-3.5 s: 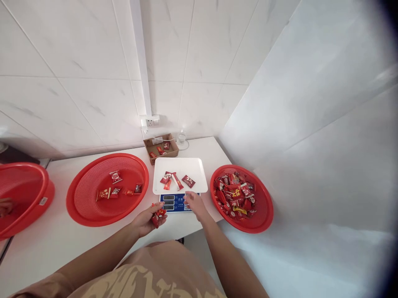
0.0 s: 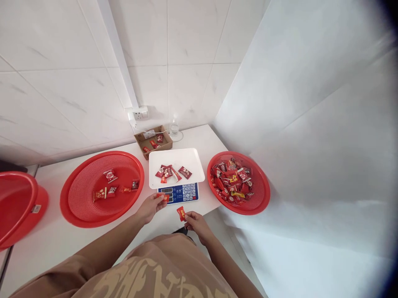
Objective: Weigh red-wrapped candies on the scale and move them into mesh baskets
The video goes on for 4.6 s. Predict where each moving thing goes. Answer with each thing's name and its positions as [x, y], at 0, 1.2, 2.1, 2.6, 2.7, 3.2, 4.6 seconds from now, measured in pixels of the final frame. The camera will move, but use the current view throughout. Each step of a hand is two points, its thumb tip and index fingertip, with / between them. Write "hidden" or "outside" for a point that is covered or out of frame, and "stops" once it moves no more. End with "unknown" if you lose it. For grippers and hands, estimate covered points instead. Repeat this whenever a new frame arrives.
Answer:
small orange-red candy: [181, 214] [176, 223] [175, 222] [174, 195] [170, 174] [177, 167] [177, 166]
left hand: [167, 194]/[165, 193] [177, 220]/[176, 221] [177, 217]/[173, 219] [172, 192]/[173, 194] [170, 174]/[173, 174] [173, 162]/[175, 163] [164, 220]/[156, 229]
right hand: [183, 215]/[184, 218] [178, 223]/[178, 225] [177, 221]/[178, 225] [179, 217]/[179, 217] [181, 217]/[180, 216] [188, 223]/[187, 221] [184, 225]/[183, 223]

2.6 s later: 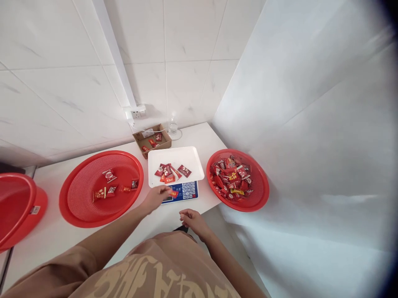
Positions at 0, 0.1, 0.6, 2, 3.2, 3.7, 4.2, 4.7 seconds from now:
small orange-red candy: [173, 194] [169, 173] [176, 165] stops
left hand: [172, 190]/[173, 193] [169, 172]/[172, 173] [173, 160]/[174, 161] [164, 218]/[157, 228] [167, 221]/[161, 230] [167, 223]/[161, 231] [168, 223]/[163, 231] [169, 214]/[165, 221]
right hand: [179, 215]/[179, 215] [181, 216]/[180, 215] [188, 222]/[187, 219] [184, 223]/[183, 221] [199, 211]/[196, 207] [224, 205]/[225, 195] [221, 200]/[222, 195] [221, 200]/[222, 196]

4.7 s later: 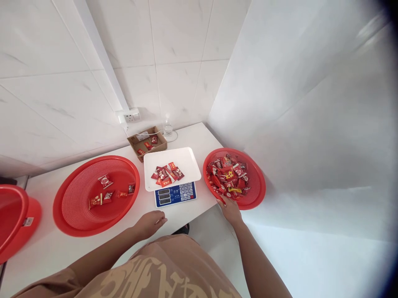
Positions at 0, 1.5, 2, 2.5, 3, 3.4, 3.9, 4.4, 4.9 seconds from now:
red mesh basket: [96, 195] hidden [4, 249] stops
red mesh basket: [10, 219] [10, 219] [53, 207] [81, 200] [100, 195] stops
bunch of red-wrapped candies: [164, 175] [164, 175] [164, 175] [164, 175] [164, 175] [165, 176] [159, 171] [126, 181] [119, 185]

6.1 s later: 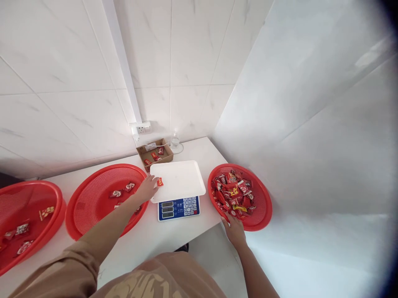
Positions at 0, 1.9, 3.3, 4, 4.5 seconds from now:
dark red candy packet with gold print: hidden hidden [188, 197] [170, 193] [162, 191]
red candy packet with white pattern: hidden [232, 201] [195, 194] [187, 197] [187, 198]
left hand: [156, 186]/[158, 179] [156, 206]/[158, 201] [169, 189]/[163, 184] [173, 195]/[171, 189] [160, 188]/[160, 187]
right hand: [223, 217]/[223, 212] [233, 204]/[234, 198] [190, 197]/[192, 194] [182, 202]/[186, 199] [183, 204]/[186, 201]

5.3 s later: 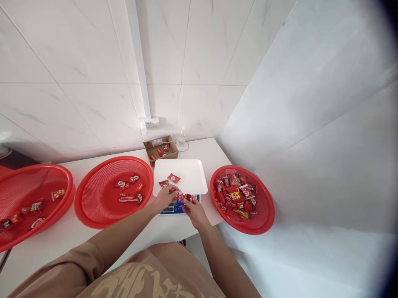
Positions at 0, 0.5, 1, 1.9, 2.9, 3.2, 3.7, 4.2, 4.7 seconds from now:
red candy packet with white pattern: [180, 195] [181, 185] stops
small red candy: hidden hidden hidden hidden hidden [240, 210] [194, 197] [192, 193] [187, 189]
left hand: [182, 193]/[181, 193] [183, 205]/[183, 205] [174, 183]/[172, 182] [166, 221]/[164, 222] [173, 221]/[171, 221] [172, 221]/[170, 221] [168, 226]/[167, 224] [162, 228]/[161, 226] [164, 228]/[163, 226]
right hand: [182, 199]/[185, 197] [175, 206]/[175, 207] [185, 204]/[186, 205] unknown

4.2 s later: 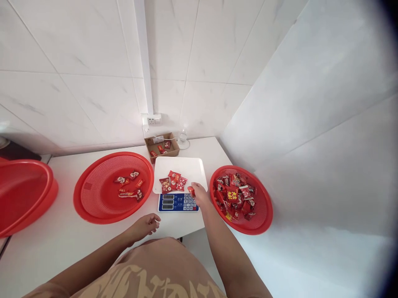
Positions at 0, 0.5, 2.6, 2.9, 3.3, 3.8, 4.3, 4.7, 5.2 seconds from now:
red mesh basket: [19, 195] [19, 195] [19, 195] [19, 195] [84, 189] [107, 186] stops
red mesh basket: [114, 187] [114, 187] hidden [64, 241] [55, 211] stops
right hand: [191, 183]/[191, 183] [195, 183]/[196, 180] [228, 212]/[227, 205] stops

